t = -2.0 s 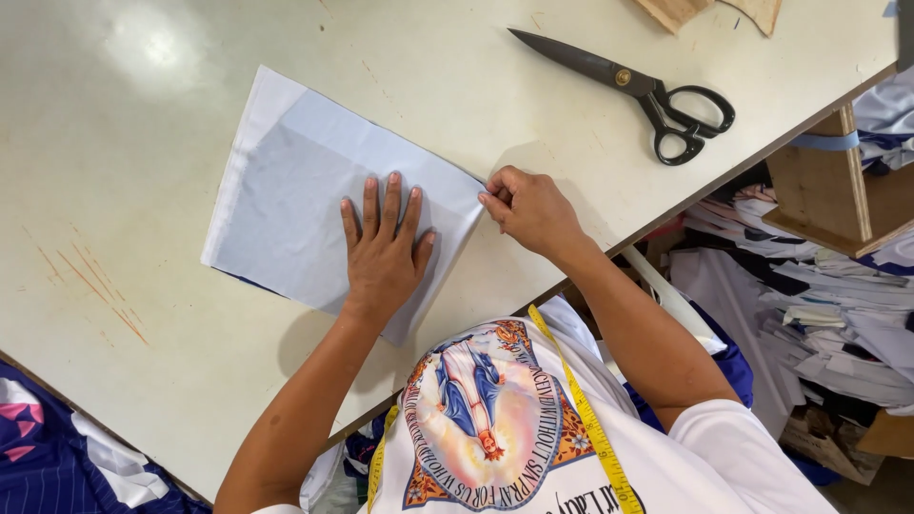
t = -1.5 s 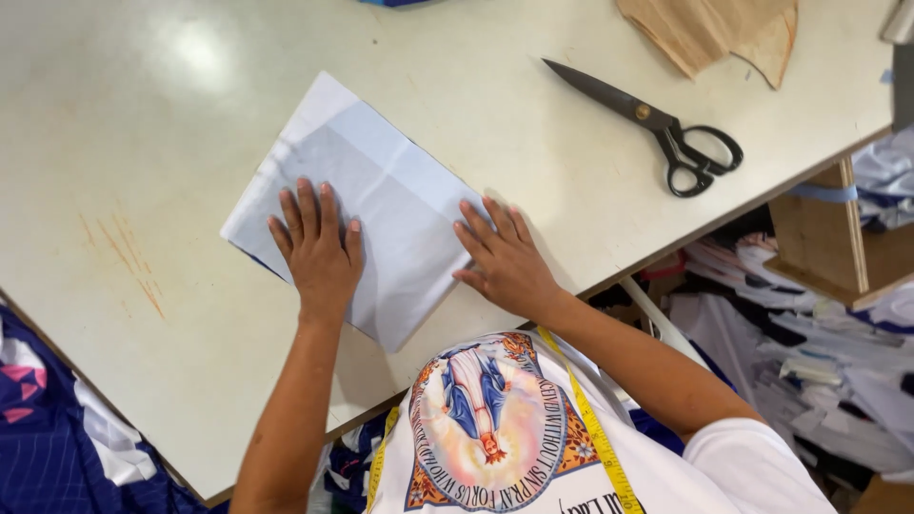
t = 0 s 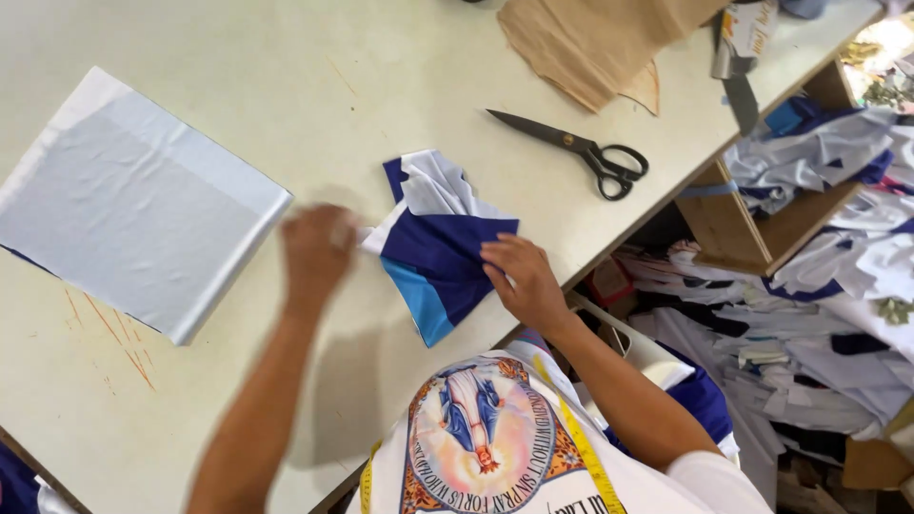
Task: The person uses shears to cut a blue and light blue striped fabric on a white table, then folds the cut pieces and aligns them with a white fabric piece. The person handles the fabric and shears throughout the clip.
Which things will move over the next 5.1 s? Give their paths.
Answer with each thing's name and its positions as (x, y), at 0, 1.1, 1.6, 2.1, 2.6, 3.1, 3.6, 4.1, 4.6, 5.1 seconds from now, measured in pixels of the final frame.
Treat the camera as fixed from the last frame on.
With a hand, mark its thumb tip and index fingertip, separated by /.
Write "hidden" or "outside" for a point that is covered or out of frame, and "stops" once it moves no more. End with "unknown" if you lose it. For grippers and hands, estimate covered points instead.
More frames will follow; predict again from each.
navy and light blue striped fabric piece with white back: (436, 250) (456, 253) (411, 197) (422, 206) (431, 235) (408, 223) (436, 257) stops
right hand: (484, 270)/(481, 254) (505, 186)/(488, 150) (537, 248)/(548, 213) (551, 283)/(560, 280) (568, 235)/(562, 230) (451, 215)/(444, 207) (471, 178)/(458, 174) (408, 185)/(400, 169) (428, 165)/(428, 157) (452, 188)/(446, 171)

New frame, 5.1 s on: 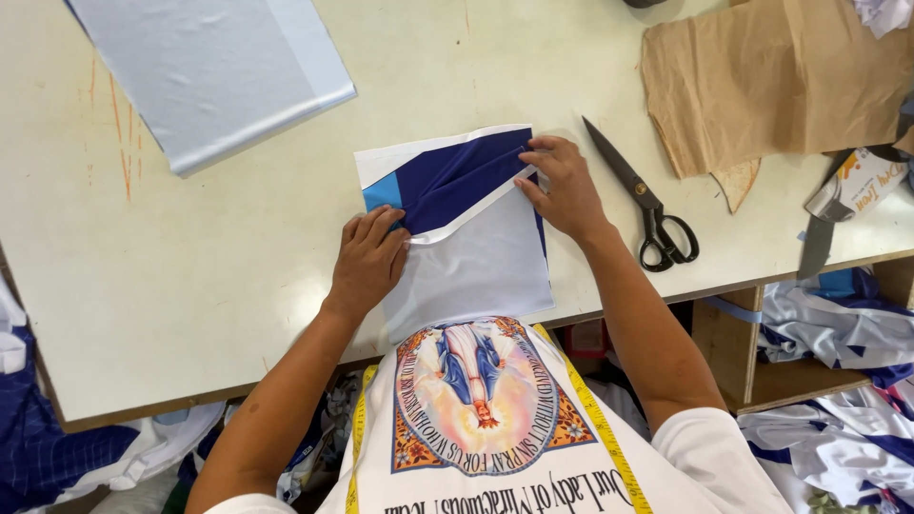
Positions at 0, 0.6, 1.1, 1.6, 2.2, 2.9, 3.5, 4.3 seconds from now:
navy and light blue striped fabric piece with white back: (460, 231) (460, 235) (478, 251) (465, 235) stops
left hand: (408, 241)/(406, 237) (400, 260)/(406, 253) (392, 236)/(394, 229) (375, 197)/(372, 195) (369, 176)/(369, 179) (367, 175)/(359, 154) (368, 176)/(371, 158) (378, 180)/(380, 183)
right hand: (517, 179)/(521, 159) (538, 197)/(536, 191) (585, 206)/(589, 209) (541, 161)/(540, 168) (532, 175)/(535, 171) (530, 183)/(529, 176) stops

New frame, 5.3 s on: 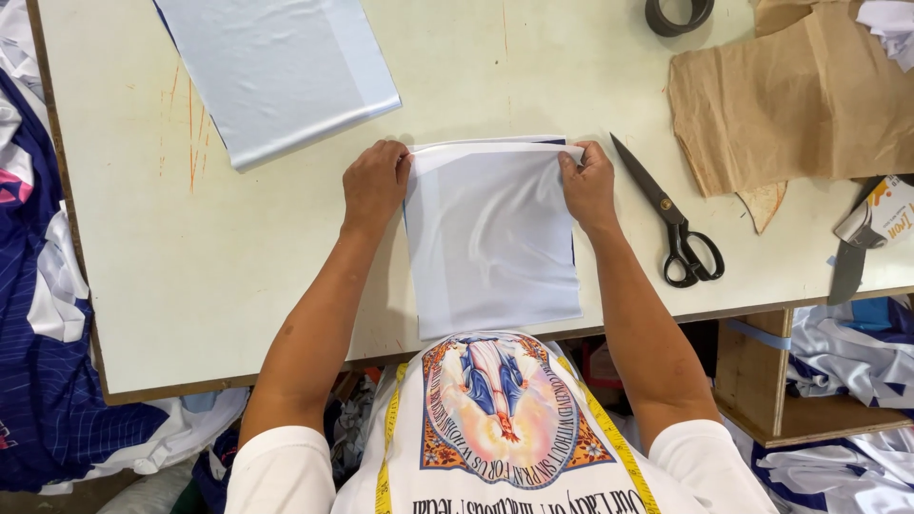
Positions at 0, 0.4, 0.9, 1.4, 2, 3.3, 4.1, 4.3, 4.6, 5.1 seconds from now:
navy and light blue striped fabric piece with white back: (491, 237) (491, 235) (490, 213) (499, 194) (491, 189) (425, 232) (215, 33) outside (244, 5) (327, 130)
left hand: (406, 157)/(404, 157) (401, 158)/(401, 158) (472, 192)/(466, 151) (517, 161)/(517, 122) (435, 280)/(441, 255) (398, 291)/(394, 271) (56, 37)/outside outside (185, 92)/(191, 79) (306, 241)/(310, 233)
right hand: (566, 157)/(567, 153) (561, 156)/(563, 154) (465, 263)/(471, 222) (523, 304)/(541, 260) (514, 304)/(512, 272) (385, 231)/(382, 198) outside unknown

